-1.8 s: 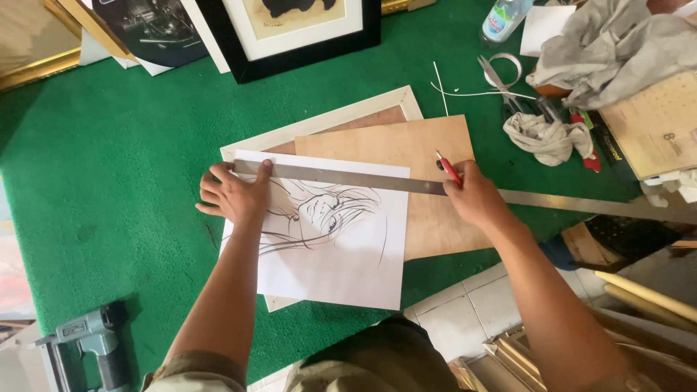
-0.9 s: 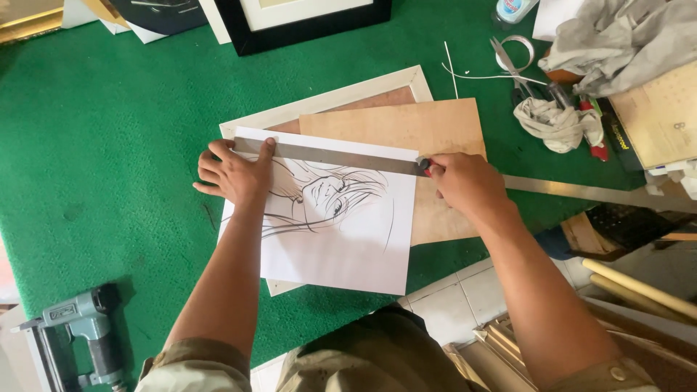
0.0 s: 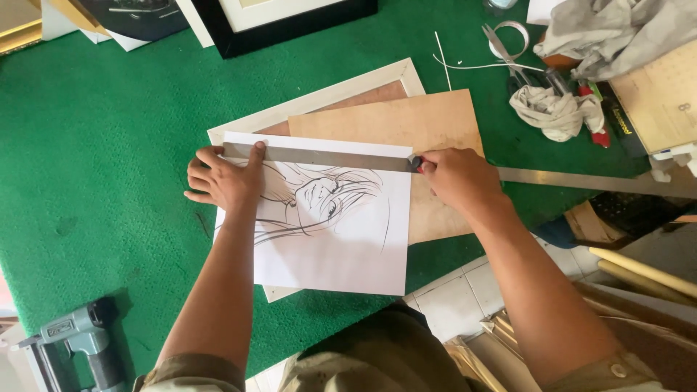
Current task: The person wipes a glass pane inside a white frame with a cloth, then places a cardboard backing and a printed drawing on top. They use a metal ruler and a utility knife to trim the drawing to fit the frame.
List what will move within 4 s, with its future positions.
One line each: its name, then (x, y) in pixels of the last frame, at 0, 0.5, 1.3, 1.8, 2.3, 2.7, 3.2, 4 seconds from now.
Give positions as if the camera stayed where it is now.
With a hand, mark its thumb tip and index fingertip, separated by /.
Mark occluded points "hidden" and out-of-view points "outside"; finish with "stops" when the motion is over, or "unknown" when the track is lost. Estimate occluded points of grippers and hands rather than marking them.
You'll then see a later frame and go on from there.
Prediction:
long metal ruler: (436, 168) (435, 168) (467, 174) (489, 171) (479, 196) (485, 212) (474, 246) (477, 234)
red utility knife: (420, 166) (418, 164) (528, 175) (535, 173) (521, 216) (524, 241) (506, 279) (510, 276)
line drawing on white paper: (316, 215) (316, 215) (316, 215) (325, 209) (347, 204) (364, 196) (368, 194) (372, 189)
left hand: (262, 145)/(221, 155) (262, 146)/(221, 155) (271, 157)/(225, 144) (432, 230)/(413, 181) (429, 159)/(421, 124) (441, 166)/(417, 131) (435, 166)/(414, 134) (454, 150)/(432, 113)
right hand: (428, 167)/(420, 160) (425, 163)/(417, 168) (523, 200)/(531, 171) (531, 193)/(542, 191) (514, 232)/(504, 233) (520, 255)/(492, 247) (500, 289)/(478, 286) (498, 282)/(490, 279)

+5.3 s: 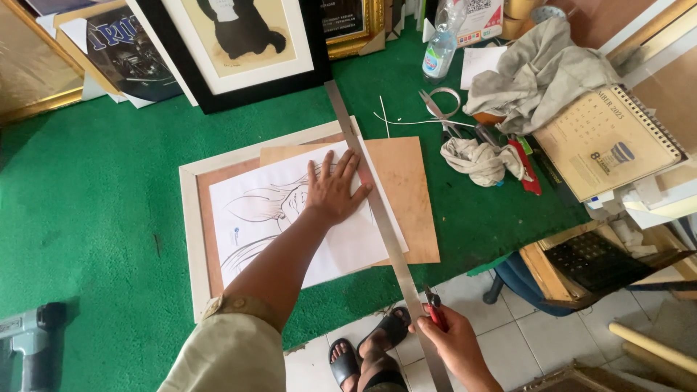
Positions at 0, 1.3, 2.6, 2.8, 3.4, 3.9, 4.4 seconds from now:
long metal ruler: (397, 261) (398, 261) (394, 249) (394, 247) (392, 241) stops
red utility knife: (437, 314) (434, 314) (415, 287) (415, 287) (417, 289) stops
left hand: (371, 183)/(357, 153) (376, 193)/(356, 153) (377, 211)/(353, 155) stops
right hand: (420, 320)/(424, 327) (422, 319)/(417, 312) (399, 306)/(409, 269) stops

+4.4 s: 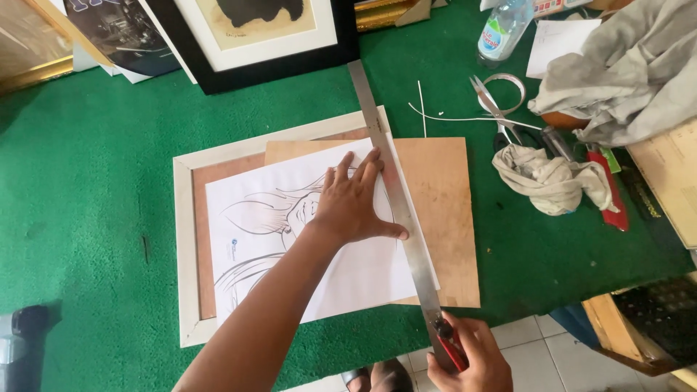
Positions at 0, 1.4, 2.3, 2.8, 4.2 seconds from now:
long metal ruler: (423, 274) (422, 281) (421, 289) (423, 288) (418, 273)
red utility knife: (451, 344) (449, 342) (445, 350) (448, 348) (442, 329)
right hand: (427, 360)/(445, 316) (424, 360)/(444, 316) (428, 365)/(439, 321) (432, 365)/(443, 321) (422, 341)/(433, 298)

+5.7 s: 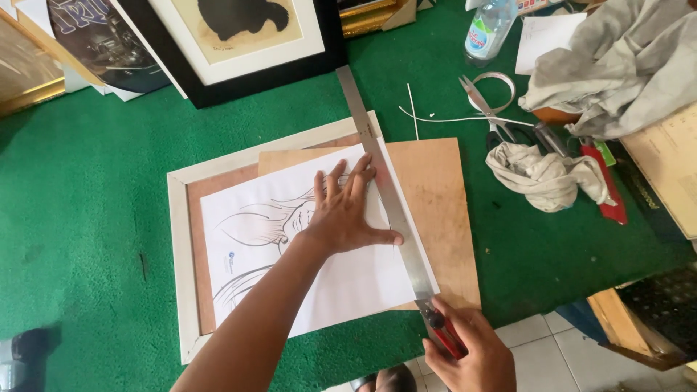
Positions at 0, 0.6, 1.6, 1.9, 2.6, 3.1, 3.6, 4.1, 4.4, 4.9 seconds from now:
long metal ruler: (417, 274) (420, 280) (423, 283) (421, 284) (422, 284) (425, 292) (427, 296) (430, 300) (429, 298) (426, 290)
red utility knife: (445, 331) (443, 329) (440, 201) (397, 153) (388, 147) (403, 194) (434, 272) (456, 335) (485, 272) (447, 236)
left hand: (405, 242)/(375, 169) (404, 243)/(374, 167) (410, 246)/(381, 176) (408, 248)/(378, 177) (404, 245)/(378, 178) (406, 247)/(378, 177) (411, 247)/(385, 178) (409, 246)/(385, 180) (409, 246)/(383, 176) (408, 248)/(380, 178)
right hand: (424, 347)/(434, 301) (427, 343)/(436, 299) (430, 213)/(438, 187) (395, 163)/(402, 159) (398, 153)/(399, 154) (416, 204)/(415, 203) (441, 288)/(440, 284) (471, 362)/(473, 352) (468, 294)/(483, 290) (438, 258)/(452, 252)

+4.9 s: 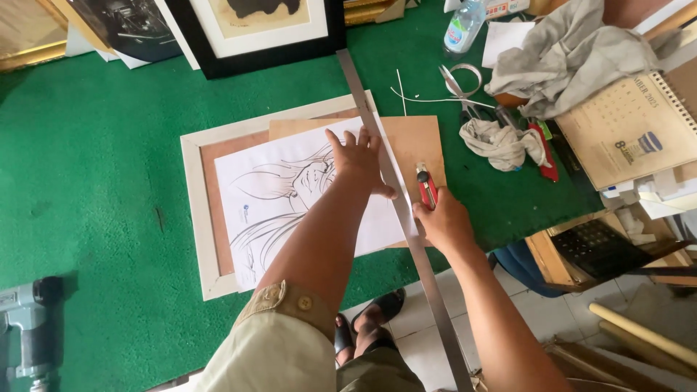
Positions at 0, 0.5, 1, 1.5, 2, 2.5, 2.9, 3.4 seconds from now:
long metal ruler: (411, 231) (410, 231) (413, 242) (416, 248) (417, 249) (408, 234) (420, 227) (413, 236)
red utility knife: (427, 188) (427, 234) (432, 261) (440, 257) (463, 241) (414, 261) (427, 250) (422, 258)
left hand: (397, 196)/(374, 142) (397, 198)/(373, 142) (398, 205)/(375, 143) (398, 208)/(374, 146) (399, 203)/(374, 150) (392, 197)/(364, 150) (387, 219)/(374, 175) (376, 174)/(365, 170)
right hand: (420, 205)/(430, 202) (415, 240)/(433, 242) (417, 277)/(435, 276) (431, 266)/(439, 270) (439, 250)/(443, 250) (405, 269)/(420, 257) (415, 261)/(430, 262) (414, 268)/(423, 276)

